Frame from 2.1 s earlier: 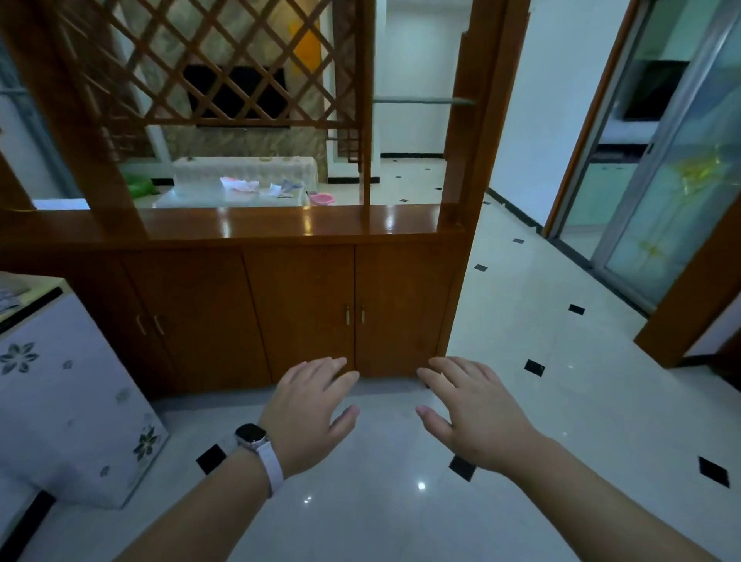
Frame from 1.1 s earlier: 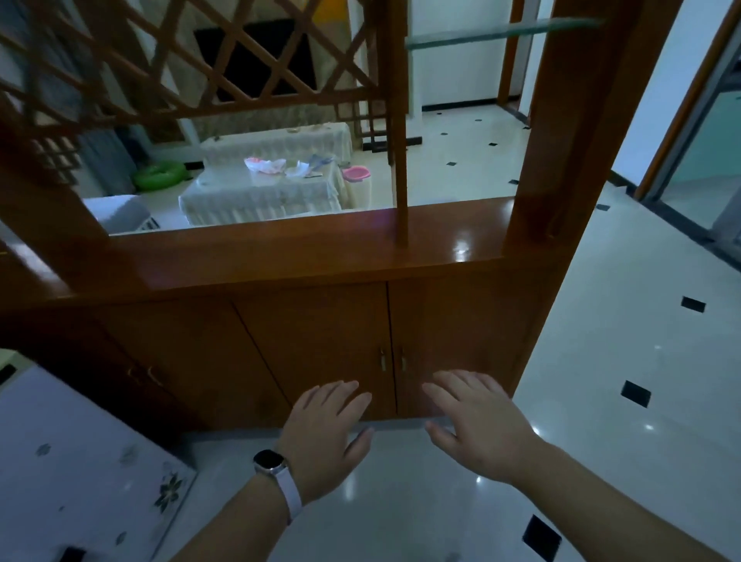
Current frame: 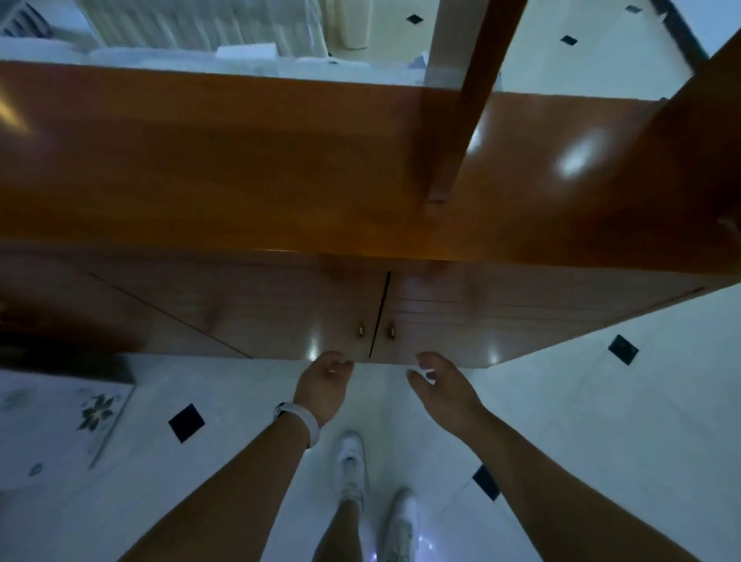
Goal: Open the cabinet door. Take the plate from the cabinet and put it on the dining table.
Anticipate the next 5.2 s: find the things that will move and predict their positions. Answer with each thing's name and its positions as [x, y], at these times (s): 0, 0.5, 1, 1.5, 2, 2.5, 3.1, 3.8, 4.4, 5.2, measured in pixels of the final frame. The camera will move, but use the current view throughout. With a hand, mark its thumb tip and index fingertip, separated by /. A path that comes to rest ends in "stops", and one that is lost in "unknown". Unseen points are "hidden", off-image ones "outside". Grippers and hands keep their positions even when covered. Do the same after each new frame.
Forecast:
wooden cabinet door: [272, 307] [274, 314] [279, 316] [266, 312] [252, 335] [226, 368] [191, 389] [154, 383] [147, 399] [147, 399]
wooden cabinet door: [486, 315] [480, 320] [483, 324] [493, 324] [489, 329] [521, 361] [553, 405] [595, 406] [582, 405] [582, 405]
left hand: [347, 362]/[352, 362] [360, 337]/[366, 337] [363, 340]/[368, 346] [356, 371]/[362, 371] [351, 420]/[346, 404] [332, 460]/[318, 453] [254, 522]/[236, 532] outside outside/[201, 551] [272, 443]/[263, 406]
right hand: [406, 370]/[412, 357] [393, 339]/[390, 338] [387, 339]/[385, 344] [391, 365]/[388, 368] [401, 404]/[399, 403] [412, 464]/[425, 458] [475, 520]/[489, 514] outside outside/[462, 559] [387, 431]/[392, 392]

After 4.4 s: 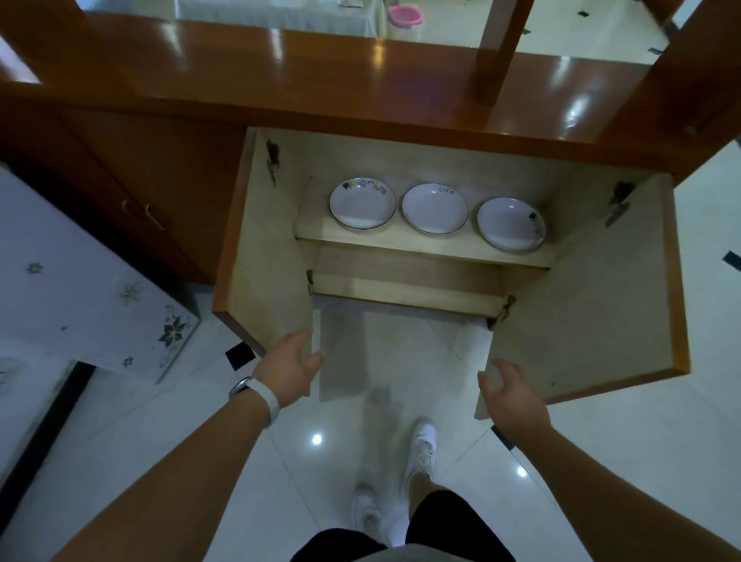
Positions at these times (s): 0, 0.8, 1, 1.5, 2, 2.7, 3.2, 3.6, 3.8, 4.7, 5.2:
white plate with cartoon print: [361, 203] [361, 203] [361, 203] [361, 203] [361, 203] [360, 198] [361, 200] [363, 197] [365, 195] [390, 210] [424, 208]
left hand: [319, 351]/[309, 329] [362, 264]/[354, 247] [373, 257]/[365, 242] [342, 255]/[336, 252] [335, 228]/[333, 217] [336, 210]/[330, 209] [340, 218]/[336, 205] [341, 216]/[335, 200] [345, 220]/[334, 201] [364, 235]/[350, 204] [390, 240]/[374, 203]
right hand: [480, 372]/[492, 362] [442, 268]/[444, 252] [439, 256]/[440, 239] [405, 239]/[406, 224] [380, 220]/[391, 213] [378, 215]/[392, 209] [383, 221]/[392, 209] [387, 219]/[396, 205] [389, 220]/[399, 205] [420, 241]/[423, 207] [457, 240]/[460, 196]

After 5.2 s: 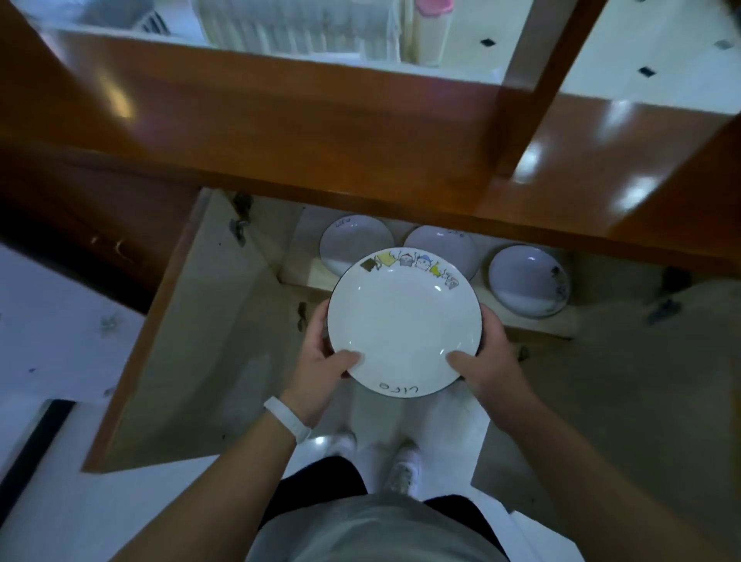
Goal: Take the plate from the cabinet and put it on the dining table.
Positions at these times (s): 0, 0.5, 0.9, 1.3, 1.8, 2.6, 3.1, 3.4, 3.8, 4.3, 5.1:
white plate with cartoon print: [404, 322] [429, 309] [464, 351] [595, 501] outside hidden hidden hidden hidden hidden hidden
left hand: [359, 357]/[344, 300] [366, 326]/[376, 266] [397, 347]/[423, 286] [498, 450]/[563, 394] outside unknown
right hand: [449, 356]/[454, 306] [467, 374]/[497, 308] [487, 431]/[544, 378] outside unknown

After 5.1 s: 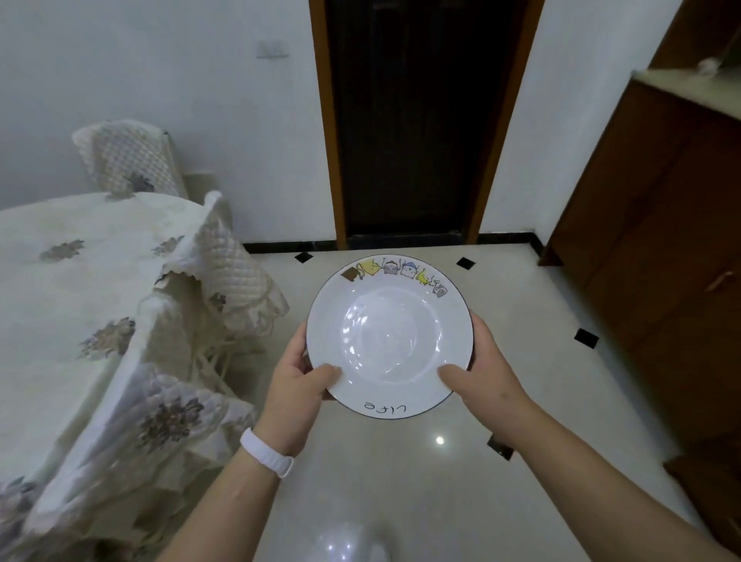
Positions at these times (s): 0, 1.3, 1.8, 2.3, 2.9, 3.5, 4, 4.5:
white plate with cartoon print: [390, 336] [455, 159] [377, 133] [313, 120] [282, 91] [245, 95] [174, 110] [110, 128]
left hand: [340, 376]/[331, 315] [430, 181]/[419, 153] [356, 152]/[350, 130] [296, 134]/[287, 118] [270, 105]/[258, 90] [238, 108]/[222, 94] [170, 125]/[148, 116] [112, 144]/[85, 132]
right hand: [441, 375]/[443, 312] [481, 178]/[480, 150] [400, 148]/[399, 120] [336, 134]/[333, 111] [301, 99]/[294, 84] [265, 100]/[252, 89] [197, 113]/[179, 102] [136, 132]/[113, 118]

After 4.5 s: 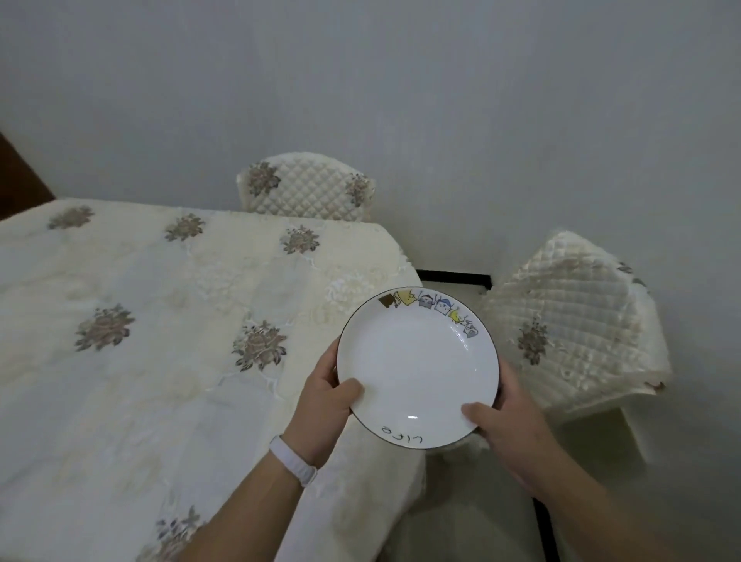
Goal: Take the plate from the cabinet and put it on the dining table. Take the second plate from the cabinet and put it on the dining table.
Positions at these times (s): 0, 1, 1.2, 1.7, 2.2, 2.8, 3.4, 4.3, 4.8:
white plate with cartoon print: [418, 367] [358, 303] [357, 308] [353, 315] [353, 317] [355, 314] [355, 314] hidden hidden
left hand: [361, 392]/[362, 334] [341, 338]/[316, 308] [342, 342]/[318, 316] [341, 352]/[323, 325] [338, 350]/[326, 336] [337, 356]/[312, 348] [323, 463]/[293, 461] unknown
right hand: [465, 412]/[468, 357] [395, 310]/[375, 283] [393, 314]/[374, 290] [387, 315]/[368, 294] [387, 314]/[370, 298] [374, 305]/[361, 293] [338, 402]/[317, 391] unknown

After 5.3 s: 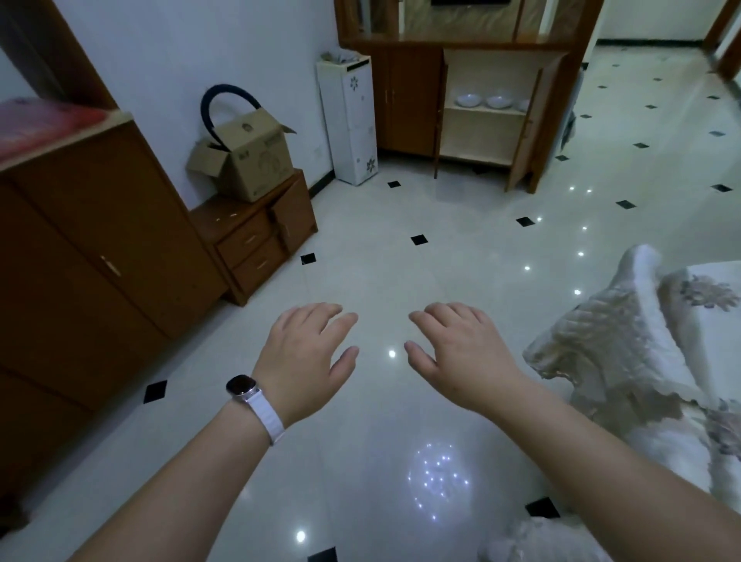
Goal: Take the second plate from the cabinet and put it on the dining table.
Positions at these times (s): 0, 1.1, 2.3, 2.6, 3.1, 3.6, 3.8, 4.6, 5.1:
left hand: [348, 349]/[344, 323] [291, 201]/[297, 193] [382, 115]/[386, 109] [386, 93]/[390, 90] [406, 84]/[410, 82] [454, 66]/[455, 65] [462, 58]/[462, 59] [469, 51]/[471, 50] [472, 50]/[473, 50]
right hand: [414, 346]/[423, 327] [332, 201]/[344, 194] [407, 110]/[415, 111] [410, 88]/[418, 89] [433, 81]/[440, 81] [480, 64]/[486, 67] [490, 59]/[496, 63] [491, 50]/[497, 55] [492, 50]/[497, 55]

